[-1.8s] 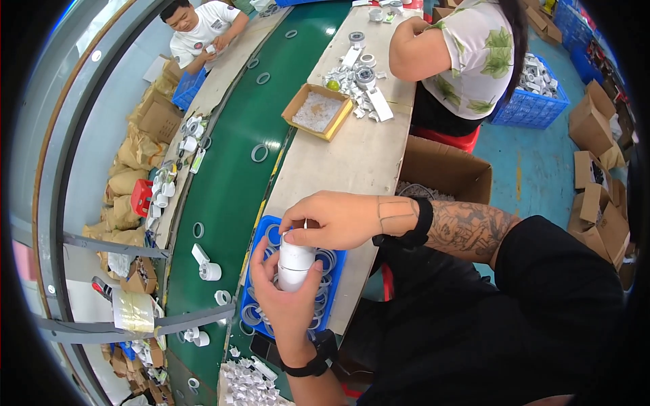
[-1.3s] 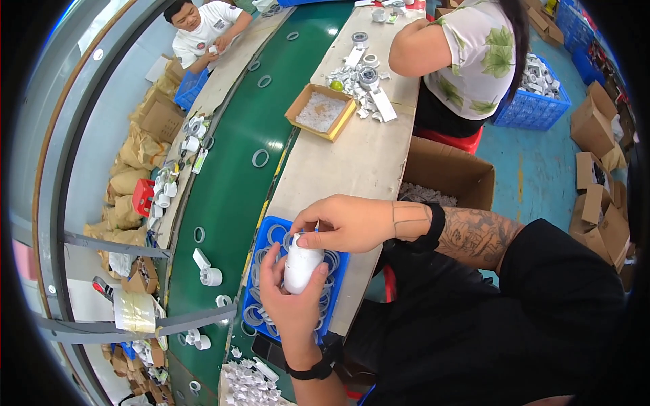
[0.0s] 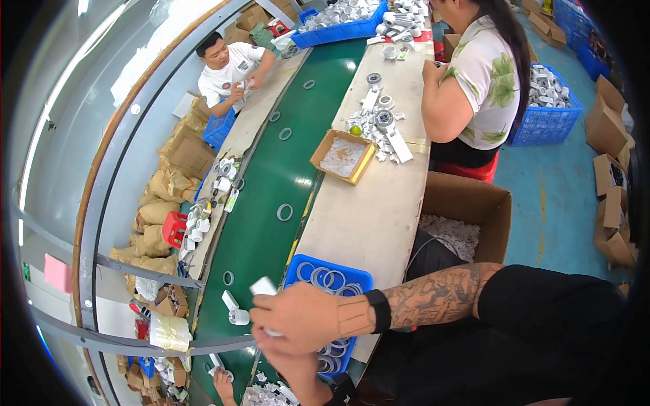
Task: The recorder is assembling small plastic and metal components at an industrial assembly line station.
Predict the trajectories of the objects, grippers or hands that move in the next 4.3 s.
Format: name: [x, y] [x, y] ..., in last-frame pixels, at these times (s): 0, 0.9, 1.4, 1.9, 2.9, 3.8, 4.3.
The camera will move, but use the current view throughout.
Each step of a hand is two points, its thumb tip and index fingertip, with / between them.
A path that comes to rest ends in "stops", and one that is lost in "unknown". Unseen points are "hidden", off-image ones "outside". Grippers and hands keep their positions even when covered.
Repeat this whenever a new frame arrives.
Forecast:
white handheld fan body: [268, 310] [298, 270] [297, 265] [324, 305] [312, 316] [290, 315] [293, 299]
left hand: [318, 314]/[292, 308] [331, 284]/[309, 267] [338, 275]/[315, 267] [345, 302]/[322, 297] [361, 331]/[346, 322] [333, 323]/[317, 313] [340, 303]/[325, 296]
right hand: [269, 343]/[272, 321] [286, 293]/[296, 279] [301, 293]/[306, 281] [328, 352]/[326, 325] [316, 353]/[322, 343] [296, 341]/[302, 325] [293, 328]/[306, 304]

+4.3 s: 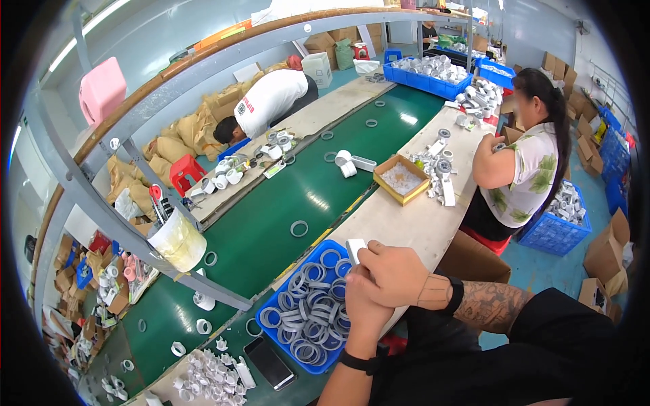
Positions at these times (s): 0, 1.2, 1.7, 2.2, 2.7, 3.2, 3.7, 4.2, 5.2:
white handheld fan body: [359, 258] [370, 335] [324, 373] [379, 363] [386, 354] [394, 344] [262, 233] [253, 253] [253, 253]
white cylindrical fan cover: hidden [403, 229] [207, 313] stops
white handheld fan body: [345, 158] [345, 158] [345, 158] [345, 158] [345, 158] [345, 158] [345, 158] [345, 158] [345, 297]
white cylindrical fan cover: [348, 170] [348, 170] [348, 170] [348, 170] [348, 170] [348, 170] [348, 170] [348, 170] [370, 282]
small white fan impeller: hidden [363, 338] [308, 368] [388, 318] [463, 247] [508, 186] [448, 197] [392, 206] hidden
left hand: [398, 278]/[385, 267] [392, 352]/[386, 332] [320, 390]/[328, 362] [413, 369]/[415, 347] [450, 357]/[459, 335] [413, 355]/[415, 340] [275, 227]/[260, 230] [265, 247]/[243, 242] [404, 260]/[378, 236]
right hand: [354, 283]/[372, 266] [394, 227]/[395, 230] [284, 327]/[272, 314] [415, 350]/[392, 354] [468, 349]/[464, 360] [502, 191]/[503, 189] [472, 294]/[471, 297] [387, 215]/[379, 213] [412, 228]/[390, 216]

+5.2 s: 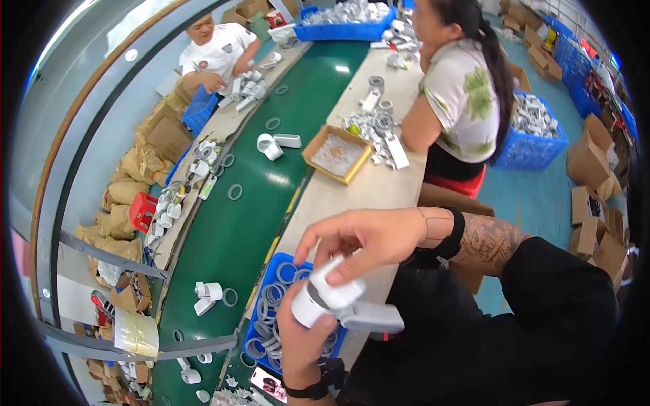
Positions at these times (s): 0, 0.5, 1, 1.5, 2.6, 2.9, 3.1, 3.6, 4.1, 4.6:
white handheld fan body: [317, 308] [326, 310] [324, 307] [308, 291] [285, 258] [292, 266] [303, 258] [335, 300] [355, 391] [324, 399]
white cylindrical fan cover: [337, 283] [350, 280] [349, 283] hidden hidden hidden hidden hidden hidden [223, 274]
left hand: [332, 318]/[303, 275] [366, 300]/[327, 284] [364, 299]/[318, 282] [350, 290]/[316, 279] [332, 269]/[311, 257] [343, 272]/[327, 262] [347, 275]/[329, 264] [394, 321]/[371, 305] [377, 405]/[360, 398] outside/[325, 399]
right hand: [329, 282]/[301, 262] [344, 285]/[331, 268] [345, 298]/[337, 279] [312, 280]/[324, 270] [303, 270]/[311, 259] [306, 290]/[321, 267] [309, 299]/[320, 268] [353, 332]/[348, 321] [341, 326]/[349, 326] [256, 317]/[246, 304]

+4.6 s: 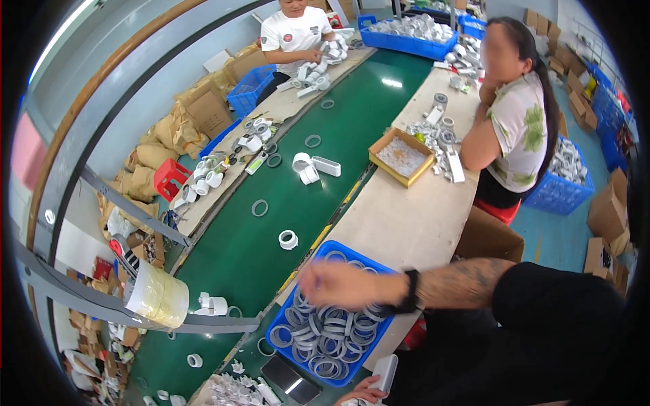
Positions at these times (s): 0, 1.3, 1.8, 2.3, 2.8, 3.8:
white handheld fan body: [372, 396] [422, 398] [242, 264] [237, 272] stops
white handheld fan body: [304, 162] [304, 162] [304, 162] [304, 162] [278, 195] [426, 280]
white cylindrical fan cover: [309, 175] [309, 175] [309, 175] [309, 175] [279, 202] [437, 252]
small white fan impeller: hidden [489, 210] [424, 205] [371, 200] hidden hidden
left hand: outside/[370, 397] outside [225, 243]/[234, 250] [242, 259]/[222, 260] [280, 328]/[268, 314] [421, 289]/[382, 270]
right hand: [311, 301]/[302, 285] [490, 225]/[491, 214] [486, 291]/[485, 287] [366, 213]/[359, 203] [290, 209]/[278, 196] [413, 260]/[401, 247]

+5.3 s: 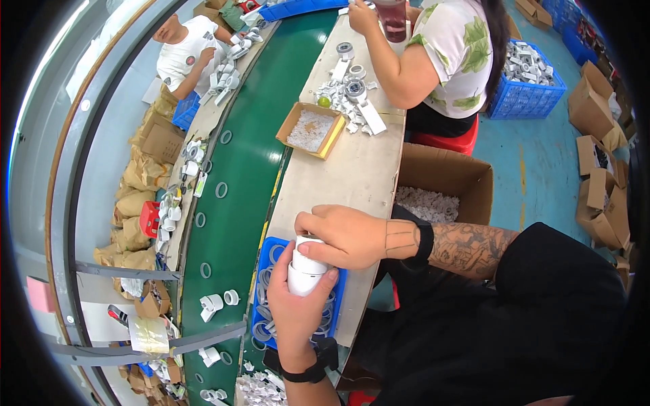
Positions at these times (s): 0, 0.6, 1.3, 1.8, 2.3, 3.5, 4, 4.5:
white handheld fan body: [303, 280] [302, 274] [259, 215] [270, 217] [226, 264] [219, 273] [232, 255] [293, 210]
left hand: [337, 272]/[302, 247] [331, 262]/[290, 241] [300, 230]/[277, 223] [317, 235]/[296, 224] [272, 271]/[257, 262] [257, 272]/[245, 272] [275, 264]/[264, 266] [337, 234]/[323, 230]
right hand: [307, 251]/[313, 237] [306, 256]/[306, 237] [264, 236]/[278, 221] [274, 240]/[277, 236] [235, 285]/[239, 278] [221, 275]/[232, 272] [236, 254]/[247, 254] [303, 214]/[309, 217]

